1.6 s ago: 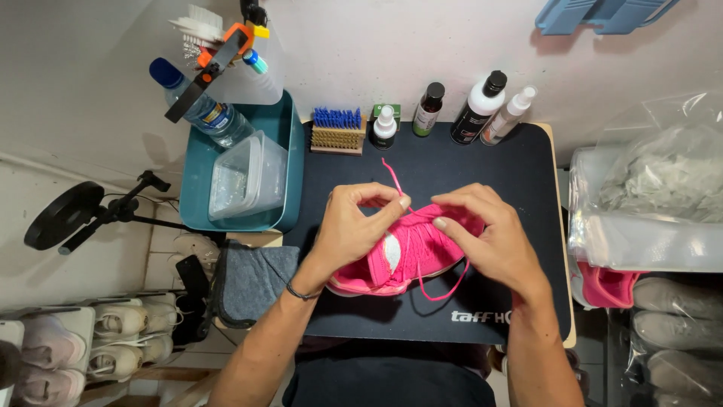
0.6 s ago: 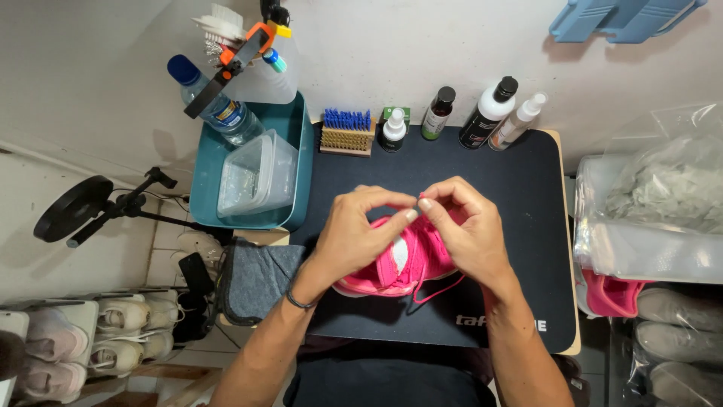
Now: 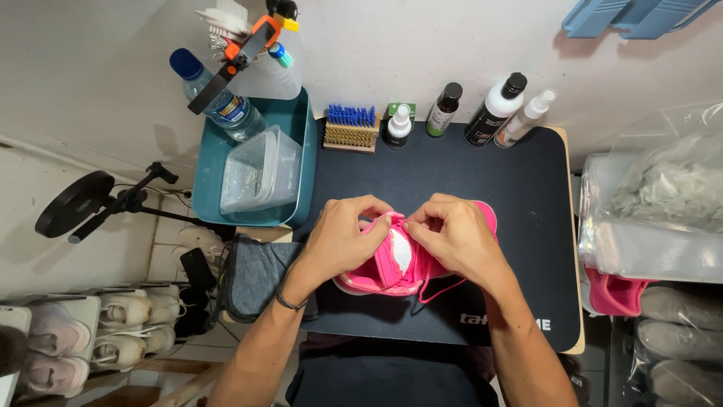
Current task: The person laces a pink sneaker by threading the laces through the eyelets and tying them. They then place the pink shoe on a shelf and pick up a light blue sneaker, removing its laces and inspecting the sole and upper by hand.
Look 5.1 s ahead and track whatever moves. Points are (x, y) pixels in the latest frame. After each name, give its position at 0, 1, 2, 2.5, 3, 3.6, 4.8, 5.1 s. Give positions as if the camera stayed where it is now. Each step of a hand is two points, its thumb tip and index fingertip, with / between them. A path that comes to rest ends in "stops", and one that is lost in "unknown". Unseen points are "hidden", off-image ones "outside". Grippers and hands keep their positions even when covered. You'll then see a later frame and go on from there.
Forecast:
pink sneaker: (413, 251) (410, 254) (413, 254) (410, 253) (410, 253) (411, 253) (427, 260) (427, 260)
pink shoelace: (418, 243) (421, 257) (388, 206) (398, 195) (398, 189) (396, 186) (401, 202) (401, 202)
left hand: (391, 222)/(395, 214) (392, 211)/(396, 213) (382, 180)/(384, 186) (398, 205)/(395, 211) (387, 194)/(391, 209) (395, 210)/(394, 220) (396, 257)/(390, 245) (399, 253)/(389, 232)
right hand: (409, 228)/(414, 234) (394, 220)/(409, 219) (403, 194)/(402, 193) (400, 183)/(398, 182) (398, 182)/(395, 190) (403, 184)/(399, 191) (431, 232)/(426, 232) (433, 230)/(427, 231)

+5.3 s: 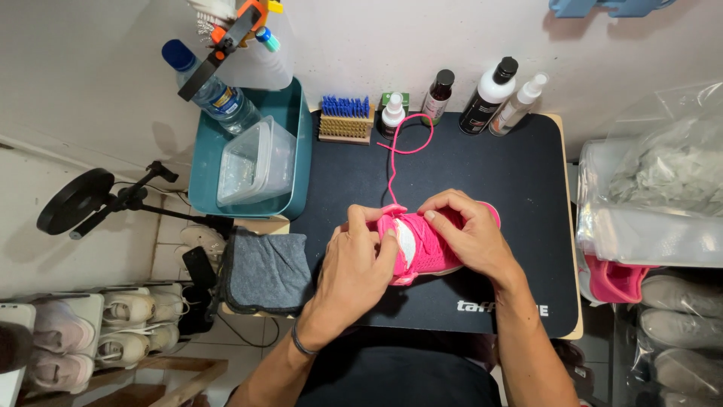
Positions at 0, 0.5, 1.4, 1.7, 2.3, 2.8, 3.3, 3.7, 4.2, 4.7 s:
pink shoelace: (393, 187) (393, 187) (384, 190) (389, 182) (405, 190) (404, 181) (405, 181) (414, 180) (413, 188) (429, 173)
left hand: (389, 233)/(380, 216) (393, 204)/(388, 198) (394, 198)/(390, 204) (390, 194)/(390, 198) (395, 191)/(395, 189) (400, 188)/(405, 185) (405, 188)/(405, 190) (405, 187)/(408, 184) stops
right hand: (426, 214)/(420, 215) (428, 211)/(423, 213) (418, 219)/(398, 221) (395, 215)/(385, 218) (438, 200)/(432, 200) (417, 190)/(413, 186) (414, 192)/(408, 188) (419, 191)/(412, 176) (424, 183)/(422, 184) (456, 171)/(460, 176)

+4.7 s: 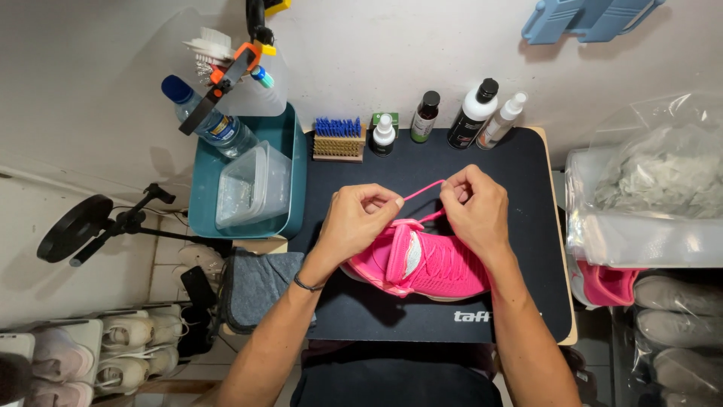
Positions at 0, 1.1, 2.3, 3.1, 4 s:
pink shoelace: (420, 191) (403, 209) stops
left hand: (397, 205)/(402, 202) (397, 239)/(400, 230) (398, 231)/(407, 228) (400, 226)/(406, 226) (409, 227)/(411, 226)
right hand: (446, 188)/(450, 192) (415, 213)/(408, 218) (413, 207)/(410, 218) (409, 208)/(405, 211) (418, 222)/(406, 215)

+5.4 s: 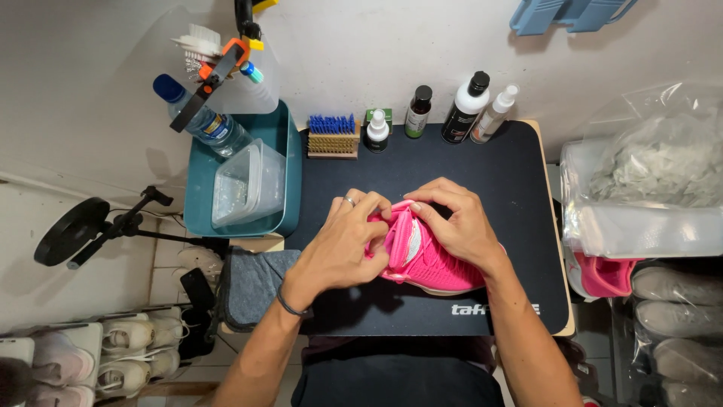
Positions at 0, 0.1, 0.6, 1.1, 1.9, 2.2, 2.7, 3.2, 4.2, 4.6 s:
pink shoelace: (432, 258) (398, 193) (395, 197) (399, 197) (403, 191) (429, 251) (431, 252) stops
left hand: (384, 254)/(371, 253) (377, 263)/(360, 264) (395, 228)/(391, 225) (398, 226)/(388, 227) (383, 238)/(371, 239) (387, 226)/(380, 229) (386, 236)/(373, 240) (377, 235)/(363, 241) (389, 225)/(380, 231) (388, 224)/(383, 224)
right hand: (413, 203)/(405, 200) (410, 204)/(404, 200) (412, 207)/(403, 204) (410, 209)/(404, 205) (414, 196)/(406, 192) (413, 199)/(403, 195) (413, 199)/(405, 195) (417, 205)/(409, 207) (412, 212)/(409, 209) (426, 238)/(429, 223)

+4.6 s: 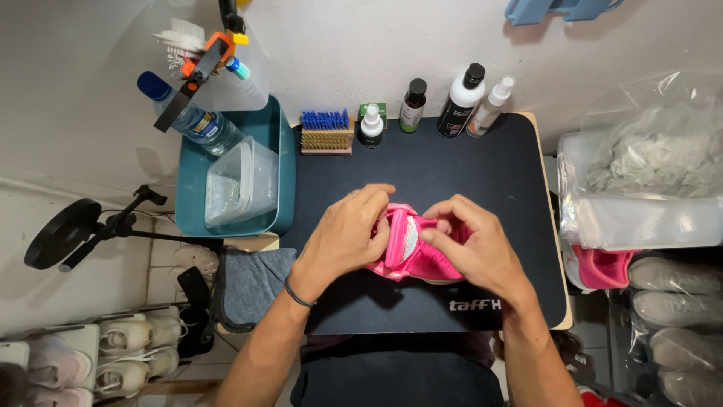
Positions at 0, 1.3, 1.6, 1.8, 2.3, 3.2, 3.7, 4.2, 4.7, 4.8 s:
pink sneaker: (418, 246) (421, 217) (424, 218) (424, 218) (421, 222) (428, 219) stops
pink shoelace: (429, 251) (429, 201) stops
left hand: (384, 221)/(378, 221) (405, 264)/(404, 256) (402, 265)/(404, 253) (398, 262)/(401, 250) (398, 242)/(386, 203) (390, 236)/(410, 209) (405, 250)/(407, 222) (399, 240)/(407, 221) stops
right hand: (422, 235)/(425, 219) (428, 240)/(422, 244) (414, 264)/(423, 249) (411, 262)/(424, 248) (439, 241)/(426, 228) (408, 304)/(436, 307) (406, 315)/(427, 293) (381, 295)/(420, 278) (367, 303)/(411, 270) (348, 288)/(399, 252)

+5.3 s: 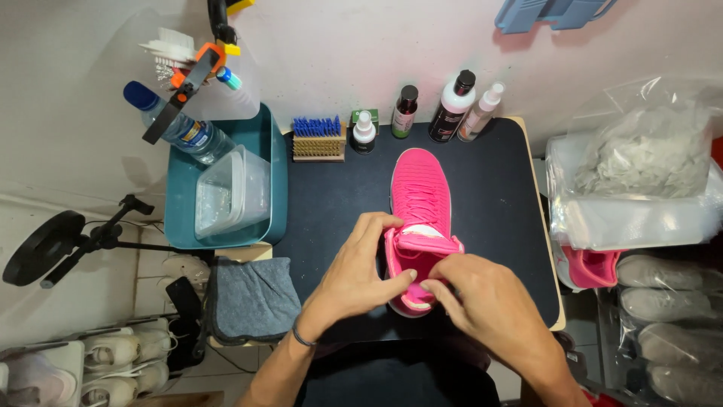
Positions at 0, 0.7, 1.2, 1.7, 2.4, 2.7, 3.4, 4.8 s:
pink sneaker: (421, 224) (421, 227) (422, 226) (422, 227) (417, 233) (426, 255) (427, 248) (426, 257)
left hand: (412, 277)/(404, 225) (412, 249)/(400, 224) (392, 248)/(399, 225) (396, 247)/(400, 227) (384, 186)/(387, 180) (409, 193)/(416, 175) (413, 193)/(419, 192) (410, 187)/(410, 187)
right hand: (431, 290)/(435, 285) (432, 258)/(452, 238) (437, 247)/(447, 234) (439, 249)/(449, 238) (434, 188)/(444, 172) (431, 187)/(423, 173) (401, 174)/(409, 158) (414, 184)/(425, 168)

